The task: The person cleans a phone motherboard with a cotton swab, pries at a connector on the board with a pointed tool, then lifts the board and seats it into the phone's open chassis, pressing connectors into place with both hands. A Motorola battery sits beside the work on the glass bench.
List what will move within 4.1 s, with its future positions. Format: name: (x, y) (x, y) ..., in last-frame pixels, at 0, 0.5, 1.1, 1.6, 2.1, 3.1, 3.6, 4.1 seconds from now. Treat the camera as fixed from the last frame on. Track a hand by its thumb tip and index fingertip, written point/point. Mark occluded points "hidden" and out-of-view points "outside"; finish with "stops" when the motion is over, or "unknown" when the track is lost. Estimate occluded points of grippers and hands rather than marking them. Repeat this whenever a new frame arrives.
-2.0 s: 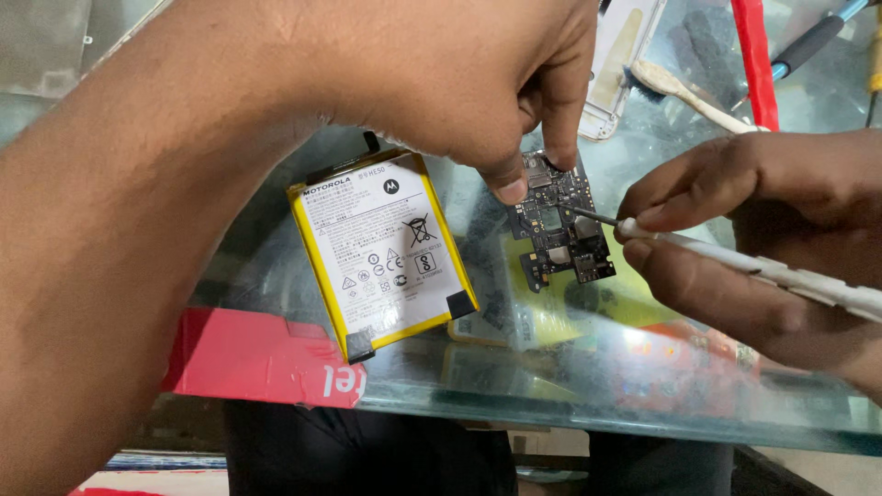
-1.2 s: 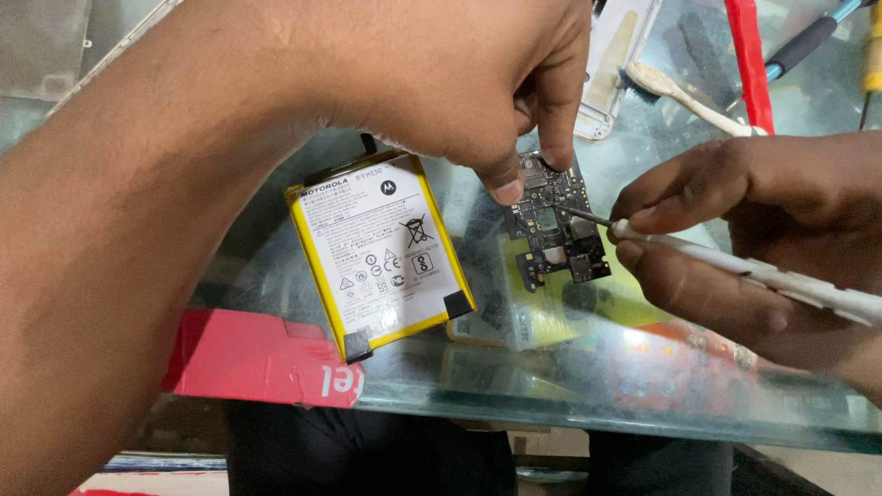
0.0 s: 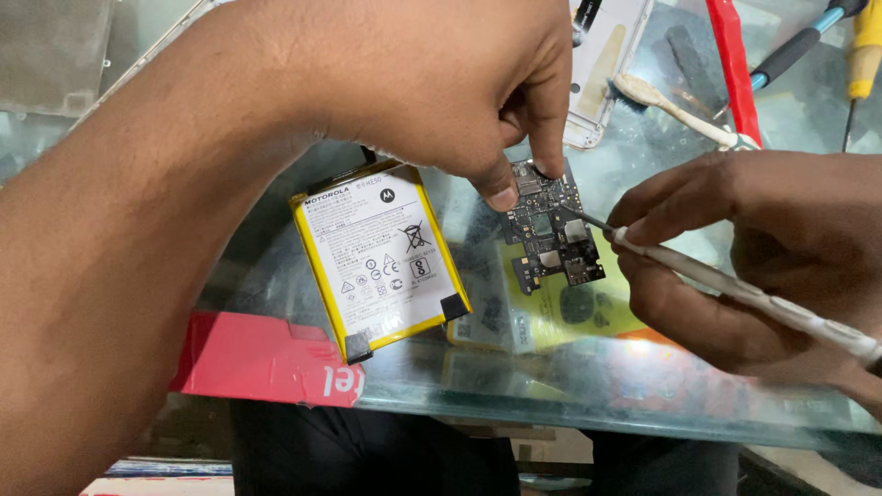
white-handled pointed tool: (730, 287) (725, 287) (702, 302) (703, 319) (704, 299) (712, 304) (723, 297) (731, 299)
right hand: (634, 255)/(638, 220) (622, 254)/(641, 218) (630, 276)/(617, 268) (634, 298)/(649, 271) (603, 292)/(601, 278) (643, 277)/(655, 251) (583, 273)/(561, 271) (599, 273)/(588, 250)

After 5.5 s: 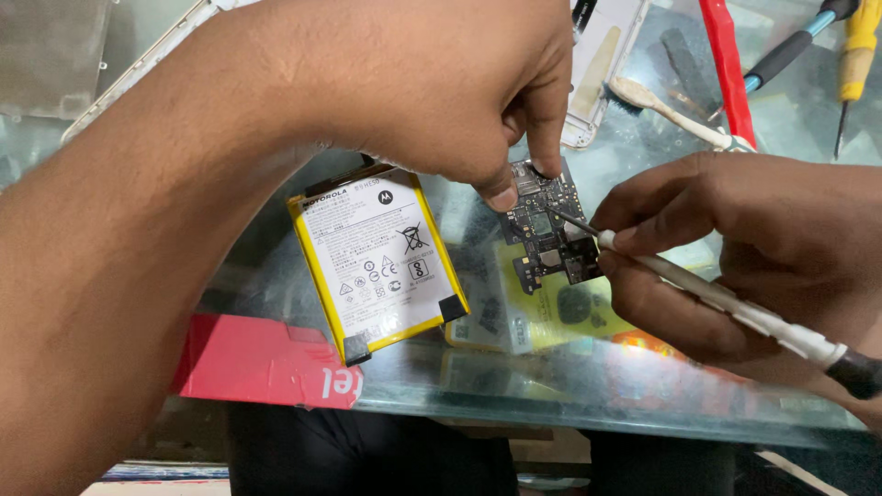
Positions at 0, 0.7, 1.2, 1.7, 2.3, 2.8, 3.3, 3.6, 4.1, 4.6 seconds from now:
white-handled pointed tool: (711, 293) (715, 293) (731, 298) (782, 117) (657, 51) stops
white toothbrush with blue bristles: (695, 127) (695, 127) (695, 127) (695, 127) (687, 133) (685, 178) (666, 183) (666, 188) (659, 204) (661, 194)
left hand: (488, 206)/(529, 155) (488, 202)/(512, 157) (488, 206)/(515, 156) (484, 202)/(522, 159) (480, 207)/(525, 162) (481, 199)/(526, 166) (482, 200)/(526, 158) (493, 208)/(517, 162) (487, 202)/(504, 161) (490, 204)/(518, 161)
right hand: (628, 271)/(615, 273) (598, 261)/(607, 237) (618, 263)/(633, 248) (700, 122)/(716, 114) (659, 124)/(695, 72) (614, 211)/(572, 184) (652, 203)/(599, 192) (639, 202)/(589, 186) (656, 228)/(592, 209) (615, 209)/(592, 185)

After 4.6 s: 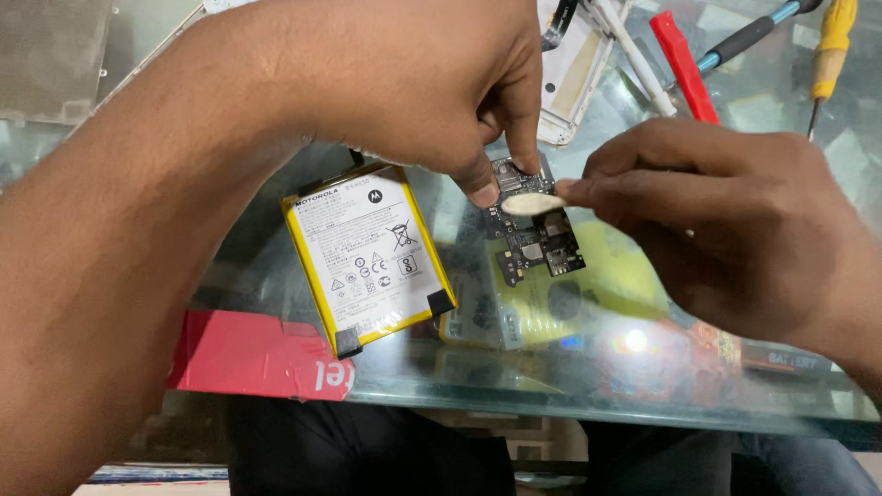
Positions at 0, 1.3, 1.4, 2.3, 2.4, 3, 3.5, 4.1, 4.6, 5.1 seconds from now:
white toothbrush with blue bristles: (637, 190) (641, 192) (636, 216) (636, 188) (636, 186) (641, 178) (644, 182) (643, 200) (644, 197) (650, 183)
left hand: (481, 203)/(508, 161) (478, 204)/(510, 160) (478, 207)/(511, 162) (480, 206)/(489, 161) (471, 199)/(477, 160) (479, 200)/(511, 156) (480, 175)/(510, 155) (479, 198)/(502, 160) (484, 208)/(518, 157) (473, 192)/(509, 154)
right hand: (601, 207)/(578, 183) (622, 211)/(592, 184) (614, 242)/(566, 215) (624, 203)/(590, 186) (629, 198)/(588, 181) (623, 190)/(592, 168) (617, 191)/(599, 174) (624, 214)/(598, 201) (634, 203)/(613, 206) (627, 189)/(611, 172)

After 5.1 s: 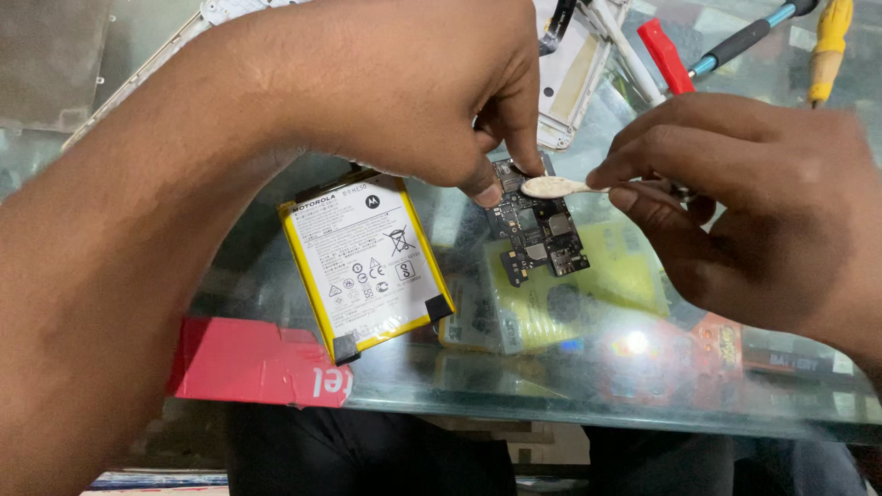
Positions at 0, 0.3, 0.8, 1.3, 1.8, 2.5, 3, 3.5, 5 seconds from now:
black phone motherboard: (536, 220) (532, 221) (533, 217) (532, 220) (528, 222) (530, 224) (521, 228) (522, 228) (588, 153)
white toothbrush with blue bristles: (648, 187) (647, 186) (639, 217) (634, 234) (637, 249) (666, 173) (676, 105) (655, 140) (594, 95)
left hand: (471, 196)/(508, 157) (464, 181)/(517, 157) (472, 187)/(528, 157) (469, 181)/(525, 158) (470, 181)/(517, 157) (465, 189)/(515, 160) (457, 189)/(504, 170) (466, 162)/(482, 154) (521, 120)/(515, 155)
right hand: (626, 192)/(609, 176) (627, 195)/(616, 177) (621, 220)/(600, 215) (616, 248)/(610, 243) (605, 259)/(586, 251) (650, 185)/(648, 177) (687, 109)/(699, 74) (631, 138)/(645, 117) (638, 159)/(639, 86)

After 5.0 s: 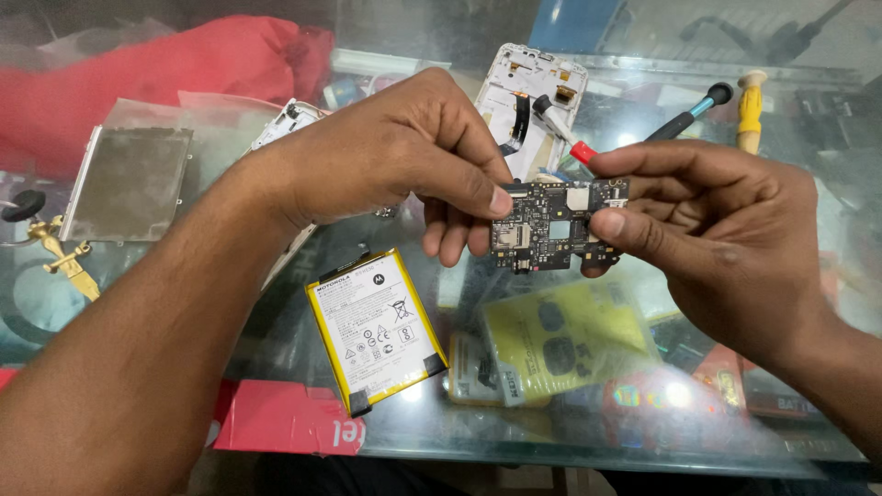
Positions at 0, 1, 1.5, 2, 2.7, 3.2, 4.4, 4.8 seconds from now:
black phone motherboard: (560, 225) (561, 221) (560, 223) (559, 228) (572, 162) (562, 182) (564, 194) (564, 212)
left hand: (496, 205)/(497, 231) (501, 202)/(484, 238) (493, 243)/(497, 245) (508, 247)/(506, 243) (529, 179)/(477, 176) (505, 173)/(471, 200) (498, 189)/(443, 197) (521, 212)/(455, 226)
right hand: (605, 225)/(599, 167) (605, 219)/(601, 162) (605, 217)/(597, 163) (592, 219)/(575, 185) (631, 178)/(602, 145) (632, 181)/(608, 164) (636, 191)/(617, 168) (624, 189)/(595, 179)

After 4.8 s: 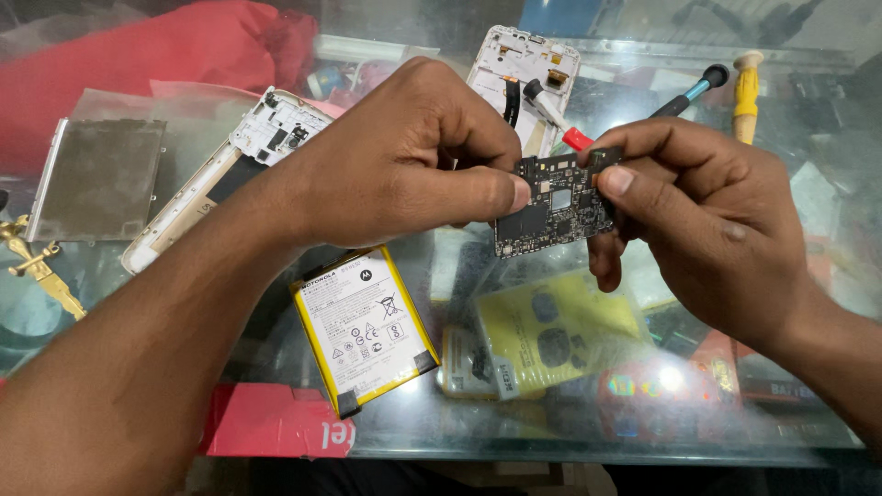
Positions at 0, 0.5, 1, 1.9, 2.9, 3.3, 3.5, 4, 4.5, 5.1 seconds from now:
black phone motherboard: (557, 201) (568, 213) (565, 209) (554, 198) (557, 190) (558, 195) (557, 196) (527, 217) (525, 216) (618, 168)
left hand: (513, 203)/(445, 218) (523, 220)/(460, 233) (527, 187)/(498, 227) (508, 189)/(472, 225) (526, 187)/(542, 166) (534, 200)/(534, 163) (529, 197)/(532, 167) (523, 173)/(463, 203) (525, 172)/(475, 210) (542, 126)/(484, 190)
right hand: (618, 177)/(588, 167) (618, 191)/(600, 182) (618, 190)/(592, 181) (614, 186)/(577, 149) (601, 208)/(562, 173) (597, 214)/(570, 180) (590, 215)/(570, 177) (580, 222)/(548, 201) (578, 219)/(543, 194) (675, 158)/(653, 151)

